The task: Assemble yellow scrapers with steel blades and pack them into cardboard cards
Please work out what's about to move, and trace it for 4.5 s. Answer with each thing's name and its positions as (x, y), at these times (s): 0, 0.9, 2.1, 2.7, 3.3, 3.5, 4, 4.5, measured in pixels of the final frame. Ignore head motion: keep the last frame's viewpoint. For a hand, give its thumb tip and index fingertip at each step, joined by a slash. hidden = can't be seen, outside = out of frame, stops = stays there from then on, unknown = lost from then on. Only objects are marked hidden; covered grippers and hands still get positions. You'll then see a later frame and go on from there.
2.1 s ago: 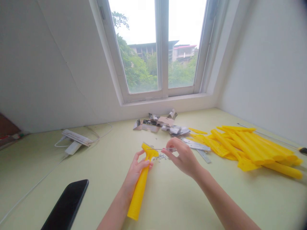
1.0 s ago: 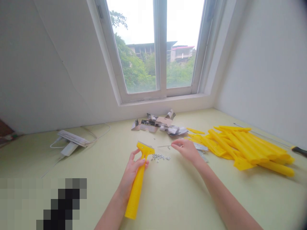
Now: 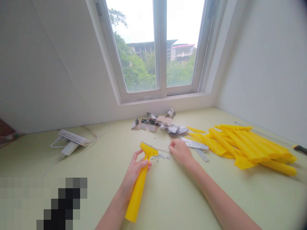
yellow scraper with steel blade: (141, 181) (140, 182) (137, 178) (137, 178) (137, 177) (136, 176) (137, 177) (138, 178)
small screwdriver: (171, 152) hidden (168, 146) (165, 143) stops
left hand: (149, 159)/(144, 150) (150, 160)/(145, 150) (143, 157)/(137, 149) (141, 157)/(136, 148) (142, 157)/(137, 148) (142, 157)/(137, 148) (143, 157)/(138, 148) (144, 158)/(139, 148)
right hand: (172, 146)/(171, 148) (159, 152)/(157, 156) (173, 144)/(173, 146) (171, 143)/(168, 143) stops

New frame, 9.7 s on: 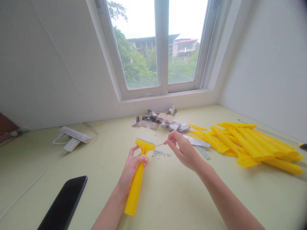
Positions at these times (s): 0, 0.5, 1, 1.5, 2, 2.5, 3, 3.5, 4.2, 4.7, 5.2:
small screwdriver: (166, 143) (166, 144) (167, 144) (168, 145) (168, 145) (167, 146) (167, 144) (167, 143) (167, 142) (167, 143) (169, 136)
right hand: (169, 141)/(169, 143) (168, 143)/(166, 141) (169, 142)/(169, 143) (168, 142)/(171, 145) (167, 144)/(173, 148) (167, 145)/(168, 147) (166, 143)/(171, 144) (167, 144)/(168, 145) (168, 141)/(169, 142) (166, 143)/(170, 144) (173, 136)/(170, 136)

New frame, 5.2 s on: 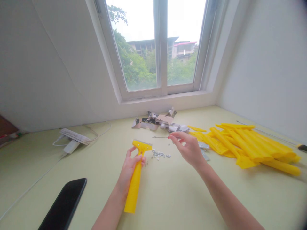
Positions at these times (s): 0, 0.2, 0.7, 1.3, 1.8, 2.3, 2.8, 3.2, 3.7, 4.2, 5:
yellow scraper with steel blade: (137, 176) (135, 175) (136, 176) (136, 176) (137, 177) (136, 175) (138, 177) (133, 172) (126, 158) (138, 152) (155, 164)
small screwdriver: (168, 137) (170, 136) (165, 145) (165, 146) (166, 146) (171, 140) (165, 146) stops
folded cardboard packaging card: (166, 119) (166, 119) (166, 119) (166, 119) (166, 119) (166, 119) (164, 119) (161, 114) (152, 162) (149, 166) (145, 163)
left hand: (142, 155)/(137, 147) (141, 154)/(135, 146) (143, 156)/(137, 147) (143, 156)/(137, 147) (143, 156)/(139, 147) (142, 154)/(136, 146) (142, 154)/(140, 147) (134, 150)/(136, 146) (119, 149)/(124, 142) (129, 148)/(127, 142) (149, 157)/(149, 152)
right hand: (173, 137)/(169, 137) (176, 135)/(172, 135) (169, 144)/(166, 146) (168, 145)/(165, 147) (167, 144)/(169, 150) (172, 140)/(170, 139) (166, 132)/(163, 132) (171, 119)/(169, 114) (173, 151)/(173, 148) (167, 151)/(165, 151) (159, 153)/(159, 149)

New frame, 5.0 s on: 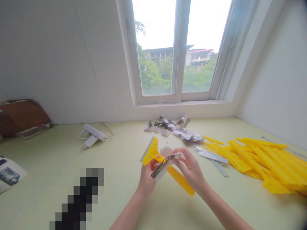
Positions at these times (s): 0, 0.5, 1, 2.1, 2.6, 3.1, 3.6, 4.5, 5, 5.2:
yellow scraper with steel blade: (170, 169) (171, 170) (181, 172) (183, 175) (143, 139) (132, 138) (133, 137) (135, 135) stops
folded cardboard packaging card: (165, 165) (164, 163) (171, 155) (163, 152) (126, 141) (122, 146) (123, 144) (126, 141) stops
yellow scraper handle: hidden hidden hidden hidden hidden hidden hidden (251, 135) (196, 144) (178, 157)
right hand: (175, 158)/(174, 154) (171, 159)/(169, 152) (173, 163)/(176, 146) (170, 168)/(167, 159) (185, 147)/(177, 148) (217, 147)/(214, 144) (223, 153)/(220, 148) (243, 141)/(256, 133) (197, 145)/(199, 141) (180, 159)/(181, 152)

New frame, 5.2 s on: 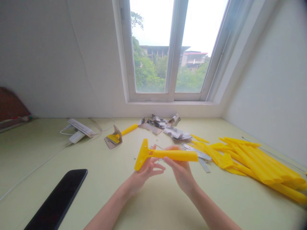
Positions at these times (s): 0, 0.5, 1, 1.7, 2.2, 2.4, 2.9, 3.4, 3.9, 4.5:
yellow scraper handle: (166, 155) (137, 164) (142, 178) (154, 192) (154, 190) (154, 190) (154, 190) (150, 187) (151, 190) (150, 192)
steel scraper blade: hidden hidden (189, 150) (172, 156) (172, 158) (174, 157) (181, 159) (171, 147) (163, 161) (162, 164)
left hand: (153, 161)/(158, 147) (135, 148)/(140, 144) (148, 157)/(152, 153) (161, 172)/(167, 165) (161, 172)/(167, 164) (161, 172)/(167, 164) (160, 171)/(167, 164) (158, 164)/(162, 158) (159, 164)/(162, 160) (157, 162)/(163, 161)
right hand: (167, 157)/(169, 150) (176, 152)/(172, 147) (196, 153)/(195, 154) (171, 154)/(167, 151) (172, 156)/(169, 147) (174, 150)/(171, 141) (177, 148)/(175, 145) (173, 150)/(173, 154) (166, 164)/(165, 161) (165, 169)/(170, 172)

